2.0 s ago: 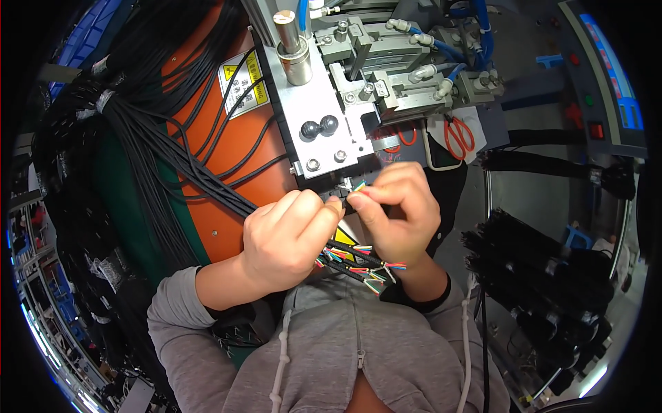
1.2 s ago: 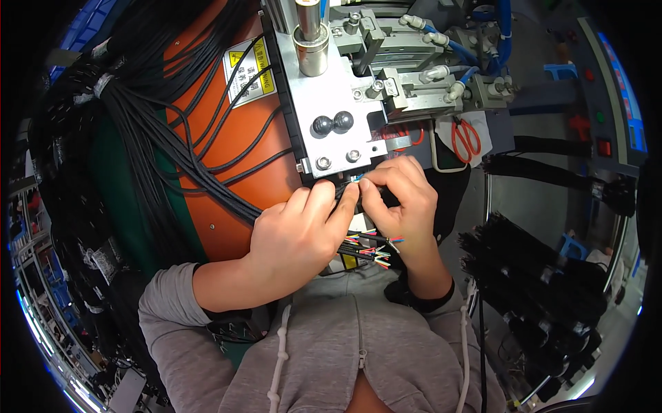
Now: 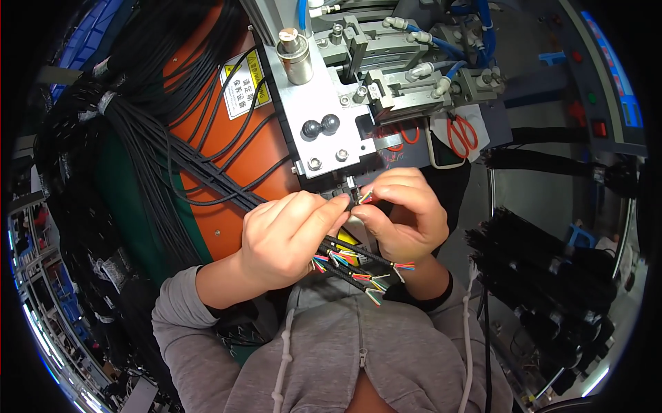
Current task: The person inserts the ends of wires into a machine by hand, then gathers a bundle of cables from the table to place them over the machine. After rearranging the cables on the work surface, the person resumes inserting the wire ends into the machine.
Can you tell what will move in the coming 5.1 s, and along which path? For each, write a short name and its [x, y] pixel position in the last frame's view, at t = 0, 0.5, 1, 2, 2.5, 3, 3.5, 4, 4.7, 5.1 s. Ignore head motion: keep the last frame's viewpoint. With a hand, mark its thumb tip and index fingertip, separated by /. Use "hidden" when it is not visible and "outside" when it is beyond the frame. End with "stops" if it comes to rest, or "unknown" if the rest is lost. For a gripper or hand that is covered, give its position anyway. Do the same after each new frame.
left hand: [343, 218]/[342, 198] [332, 216]/[335, 199] [329, 216]/[349, 186] [315, 208]/[316, 197] [350, 221]/[358, 197] [337, 215]/[335, 200] [328, 229]/[345, 199] [321, 219]/[347, 185] [305, 213]/[313, 193] [325, 217]/[338, 195]
right hand: [350, 210]/[367, 196] [358, 199]/[367, 196] [363, 182]/[371, 183] [368, 203]/[374, 197] [386, 228]/[392, 218] [346, 205]/[359, 195] [369, 201]/[377, 196] [361, 182]/[369, 183] [356, 182]/[359, 179] [354, 223]/[360, 208]

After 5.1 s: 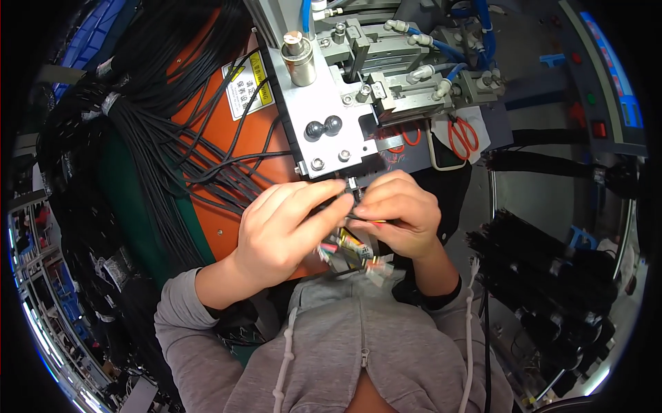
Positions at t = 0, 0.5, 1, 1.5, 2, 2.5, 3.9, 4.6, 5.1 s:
left hand: [327, 217]/[340, 196] [337, 215]/[337, 202] [331, 226]/[346, 202] [328, 219]/[345, 189] [327, 208]/[342, 186] [313, 212]/[322, 192] [326, 221]/[344, 194] [325, 217]/[344, 187] [319, 214]/[330, 192]
right hand: [356, 224]/[362, 208] [345, 210]/[356, 198] [369, 210]/[377, 207] [366, 183]/[370, 183] [360, 179]/[365, 177] [354, 215]/[352, 207] [367, 207]/[372, 201] [364, 183]/[370, 183] [359, 177]/[366, 175]

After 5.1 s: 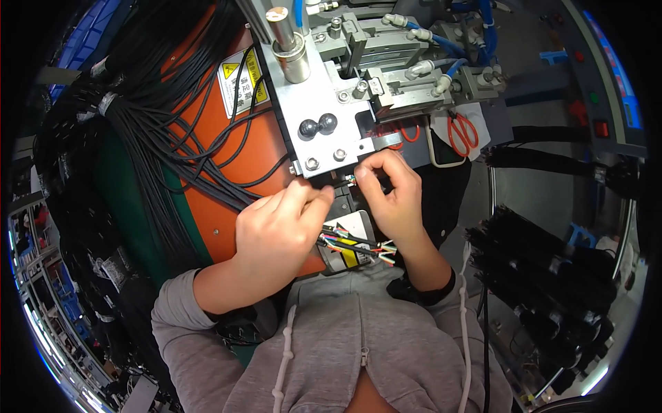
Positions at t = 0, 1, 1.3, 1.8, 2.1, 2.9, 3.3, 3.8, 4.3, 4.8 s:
left hand: [316, 213]/[327, 191] [338, 218]/[336, 201] [328, 217]/[335, 200] [325, 218]/[346, 190] [324, 216]/[343, 186] [313, 211]/[316, 192] [338, 218]/[337, 202] [325, 213]/[324, 206] [332, 222]/[347, 199] [324, 217]/[342, 188]
right hand: [357, 175]/[363, 172] [342, 210]/[355, 198] [357, 196]/[368, 194] [362, 182]/[370, 181] [362, 178]/[367, 180] [373, 218]/[380, 204] [348, 206]/[360, 191] [348, 195]/[362, 190] [369, 198]/[377, 194] [361, 180]/[367, 182]

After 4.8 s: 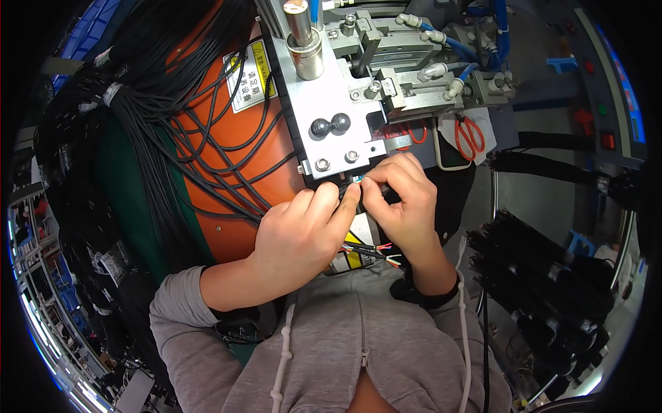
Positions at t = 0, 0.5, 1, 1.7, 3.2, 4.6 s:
left hand: [329, 217]/[349, 188] [323, 211]/[335, 188] [318, 214]/[326, 191] [338, 212]/[341, 200] [330, 211]/[348, 184] [341, 220]/[349, 203]
right hand: [368, 180]/[375, 183] [362, 176]/[368, 175] [340, 229]/[338, 215] [349, 209]/[363, 194] [366, 179]/[371, 177] [354, 209]/[374, 198]

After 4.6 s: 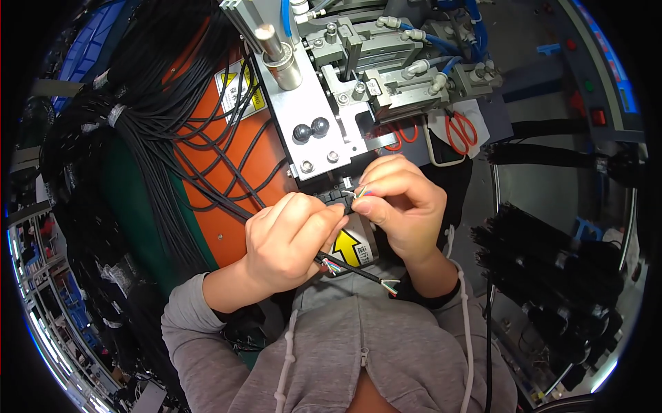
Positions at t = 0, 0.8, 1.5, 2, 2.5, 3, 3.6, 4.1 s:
left hand: [335, 220]/[339, 203] [329, 224]/[353, 200] [319, 216]/[340, 188] [323, 204]/[345, 184] [320, 204]/[341, 185] [320, 209]/[335, 187] [340, 221]/[332, 201] [331, 216]/[329, 209]
right hand: [345, 208]/[363, 196] [369, 197]/[375, 193] [359, 179]/[364, 180] [360, 174]/[363, 178] [358, 172]/[364, 173] [356, 173]/[360, 172] [375, 223]/[383, 199] [340, 213]/[351, 199]

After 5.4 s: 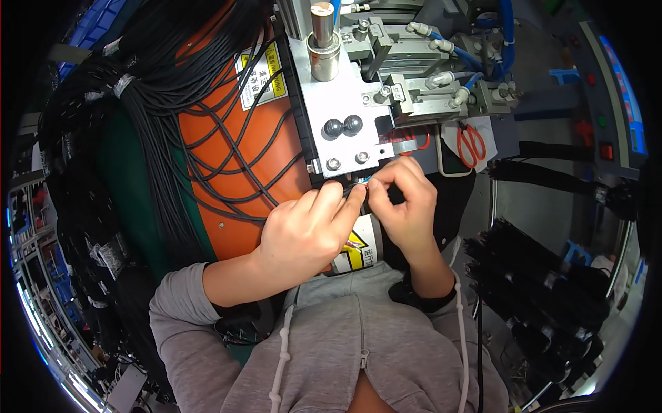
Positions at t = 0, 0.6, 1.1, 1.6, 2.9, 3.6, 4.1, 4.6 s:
left hand: [336, 213]/[355, 186] [336, 207]/[348, 188] [338, 203]/[352, 187] [315, 207]/[322, 187] [338, 221]/[352, 207] [334, 217]/[353, 189] [333, 210]/[351, 187] [343, 214]/[352, 198]
right hand: [373, 180]/[380, 184] [374, 178]/[379, 181] [371, 176]/[376, 176] [365, 192]/[372, 183] [371, 206]/[384, 202] [373, 186]/[378, 188] [365, 179]/[371, 183] [357, 236]/[375, 217]

